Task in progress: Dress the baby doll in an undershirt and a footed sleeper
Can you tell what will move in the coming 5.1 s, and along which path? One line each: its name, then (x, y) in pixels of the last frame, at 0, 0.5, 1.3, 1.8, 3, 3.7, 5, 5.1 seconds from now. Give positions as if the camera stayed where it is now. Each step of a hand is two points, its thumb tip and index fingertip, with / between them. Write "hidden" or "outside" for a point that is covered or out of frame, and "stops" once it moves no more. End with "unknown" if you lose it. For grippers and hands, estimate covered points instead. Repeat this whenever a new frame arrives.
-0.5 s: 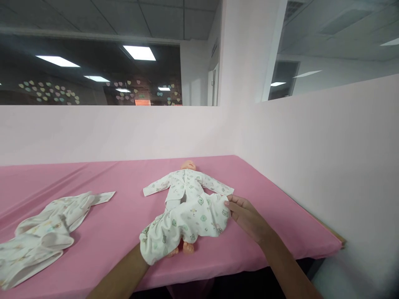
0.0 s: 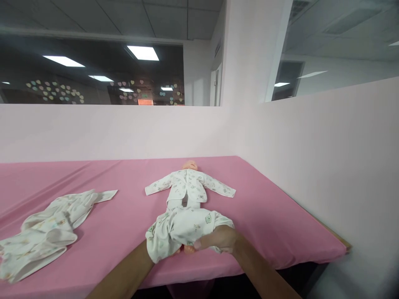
white printed baby pants: (185, 219) (183, 219) (185, 227) (186, 232) (193, 240) (194, 231) stops

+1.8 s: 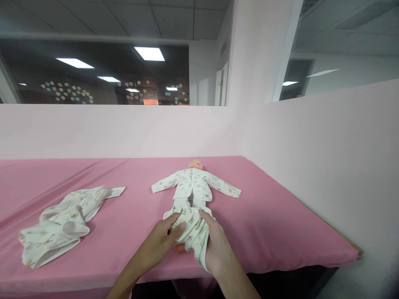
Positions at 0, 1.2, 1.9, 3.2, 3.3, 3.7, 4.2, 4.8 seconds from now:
white printed baby pants: (192, 230) (198, 238) (200, 229) (198, 227) (199, 227) (198, 225) (197, 220) (199, 221)
left hand: (185, 223)/(185, 231) (203, 218)/(210, 213) (215, 233)/(218, 217) (207, 225)/(211, 231) (206, 225)/(211, 232) (203, 223)/(210, 224) (201, 216)/(207, 209) (193, 211)/(193, 212)
right hand: (198, 209)/(192, 208) (221, 228)/(218, 226) (218, 213)/(214, 216) (211, 235)/(218, 232) (212, 235)/(217, 233) (214, 231)/(209, 228) (222, 227)/(214, 223) (220, 212)/(218, 212)

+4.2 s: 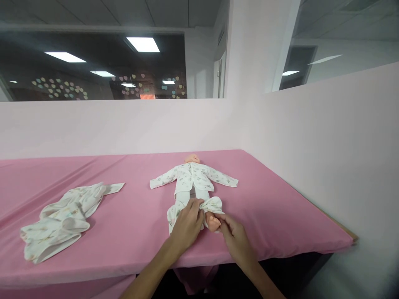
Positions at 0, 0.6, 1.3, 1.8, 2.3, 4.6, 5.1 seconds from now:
baby doll: (193, 187) (193, 187) (193, 187) (193, 180) stops
white printed baby pants: (196, 213) (199, 213) (196, 212) (196, 212) (196, 212) (197, 199) (196, 198)
white printed baby shirt: (193, 176) (193, 176) (192, 173) (193, 168) (193, 167) stops
left hand: (200, 209)/(205, 202) (192, 204)/(191, 205) (176, 182)/(178, 183) (173, 179)/(176, 179) (177, 187)/(180, 187) (179, 186)/(179, 186) (176, 178)/(173, 178)
right hand: (220, 219)/(213, 215) (218, 204)/(217, 205) (209, 180)/(205, 179) (211, 171)/(211, 174) (207, 186)/(207, 187) (206, 175)/(209, 180) (207, 173)/(213, 173)

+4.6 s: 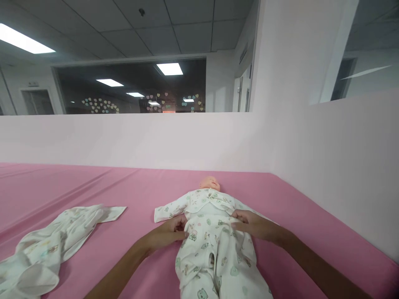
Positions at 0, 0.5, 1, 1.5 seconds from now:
left hand: (191, 234)/(190, 232) (187, 219)/(183, 217) (186, 219)/(189, 218) (190, 206)/(190, 198)
right hand: (233, 221)/(237, 228) (233, 214)/(242, 217) (236, 227)/(236, 229) (236, 228)/(237, 233)

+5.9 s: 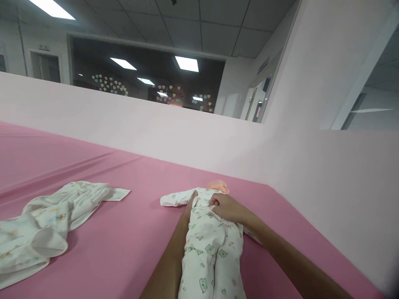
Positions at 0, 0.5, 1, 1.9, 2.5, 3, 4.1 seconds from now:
baby doll: hidden hidden (216, 220) (218, 229) stops
white printed baby pants: (212, 251) (213, 244) (216, 249) (220, 266) stops
white printed baby shirt: (208, 194) (208, 194) (208, 194) (219, 202) (214, 205) (216, 207) (219, 209)
right hand: (217, 208)/(213, 208) (213, 193)/(214, 198) (220, 199)/(220, 203) (208, 209)/(206, 212) (230, 205)/(231, 206) (252, 208)/(250, 211) (242, 234)/(235, 233)

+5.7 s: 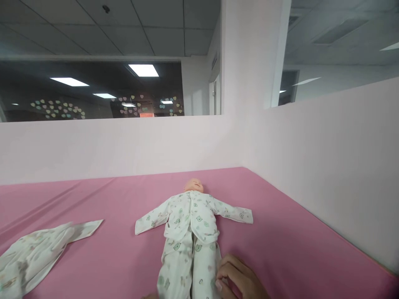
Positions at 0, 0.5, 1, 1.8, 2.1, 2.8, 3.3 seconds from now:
right hand: (222, 279)/(221, 287) (218, 229)/(219, 238) (215, 209)/(213, 218) (213, 213)/(212, 222) stops

